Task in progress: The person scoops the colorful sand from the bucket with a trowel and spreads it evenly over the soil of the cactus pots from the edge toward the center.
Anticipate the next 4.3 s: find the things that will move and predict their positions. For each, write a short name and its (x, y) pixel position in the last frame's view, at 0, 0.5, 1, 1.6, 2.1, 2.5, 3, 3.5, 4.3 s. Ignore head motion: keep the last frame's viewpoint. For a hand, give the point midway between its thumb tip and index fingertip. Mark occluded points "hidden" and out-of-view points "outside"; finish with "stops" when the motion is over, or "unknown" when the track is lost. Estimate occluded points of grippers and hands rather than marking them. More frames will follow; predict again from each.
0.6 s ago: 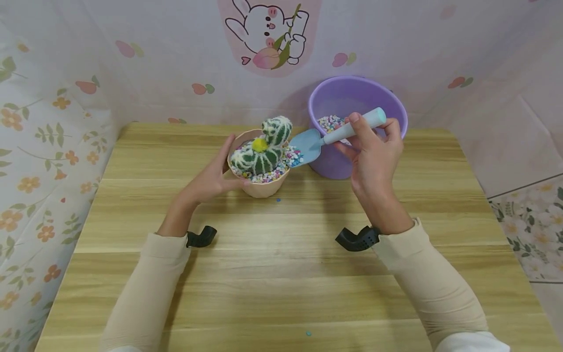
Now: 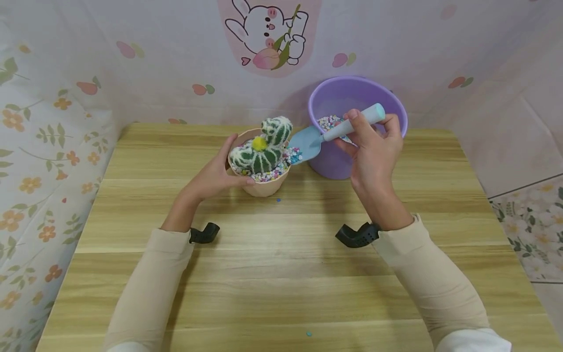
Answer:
light blue trowel: (327, 136) (327, 133) (326, 131) (324, 127) (323, 126) (321, 124) (318, 124) (318, 123) (335, 112)
right hand: (363, 114) (361, 111) (359, 108) (354, 106) (352, 106) (347, 106) (343, 106) (342, 104) (367, 86)

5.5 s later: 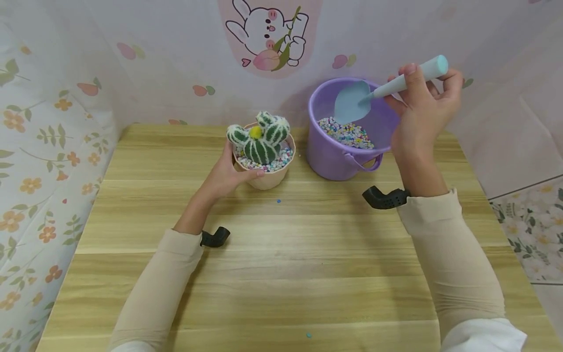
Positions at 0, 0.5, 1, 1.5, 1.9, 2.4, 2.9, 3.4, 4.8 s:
light blue trowel: (379, 93) (383, 98) (374, 102) (366, 104) (361, 101) (360, 98) (351, 100) (345, 104) (357, 115)
right hand: (420, 66) (416, 67) (402, 73) (390, 75) (384, 73) (378, 69) (358, 77) (350, 84) (381, 79)

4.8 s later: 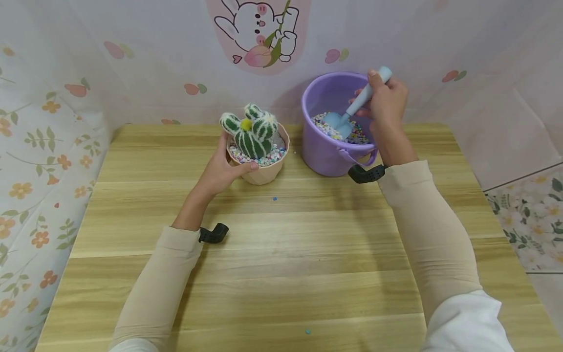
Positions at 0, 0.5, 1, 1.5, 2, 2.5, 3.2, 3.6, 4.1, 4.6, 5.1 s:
light blue trowel: (351, 110) (353, 107) (355, 104) (360, 101) (365, 98) (368, 101) (367, 106) (363, 110) (358, 120) (347, 128) (341, 130)
right hand: (374, 73) (381, 74) (389, 72) (394, 74) (407, 68) (413, 73) (413, 78) (410, 83) (404, 95) (390, 105) (386, 109)

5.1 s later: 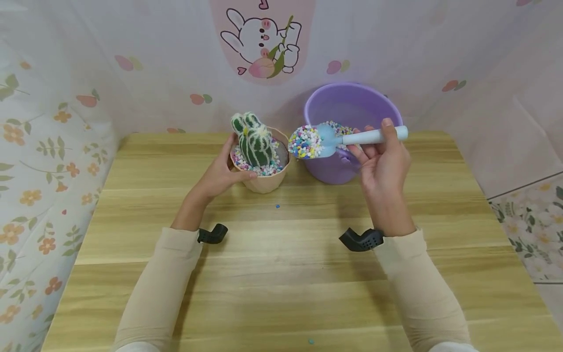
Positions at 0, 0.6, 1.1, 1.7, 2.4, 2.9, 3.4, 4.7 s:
light blue trowel: (344, 140) (335, 153) (329, 159) (322, 160) (319, 159) (319, 158) (318, 157) (319, 148)
right hand: (388, 119) (377, 136) (371, 142) (362, 144) (356, 144) (355, 146) (352, 145) (345, 136)

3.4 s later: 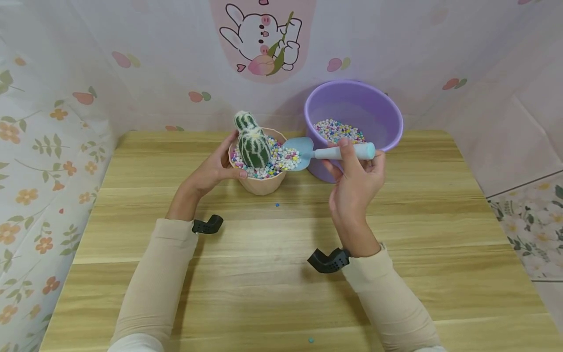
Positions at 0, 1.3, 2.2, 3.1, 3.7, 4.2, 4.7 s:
light blue trowel: (319, 154) (320, 145) (312, 136) (358, 106) (377, 99) (374, 102) (370, 103)
right hand: (353, 142) (346, 133) (328, 124) (400, 82) (418, 75) (409, 73) (398, 74)

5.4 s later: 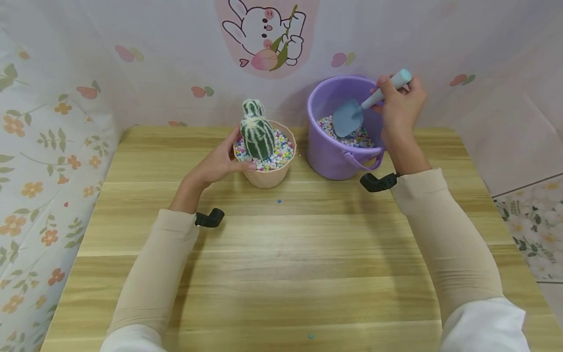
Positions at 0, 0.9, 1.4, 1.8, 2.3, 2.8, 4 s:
light blue trowel: (366, 105) (357, 109) (354, 114) (359, 113) (365, 106) (371, 101) (368, 91)
right hand: (389, 76) (373, 81) (370, 83) (385, 79) (402, 77) (411, 76) (415, 64)

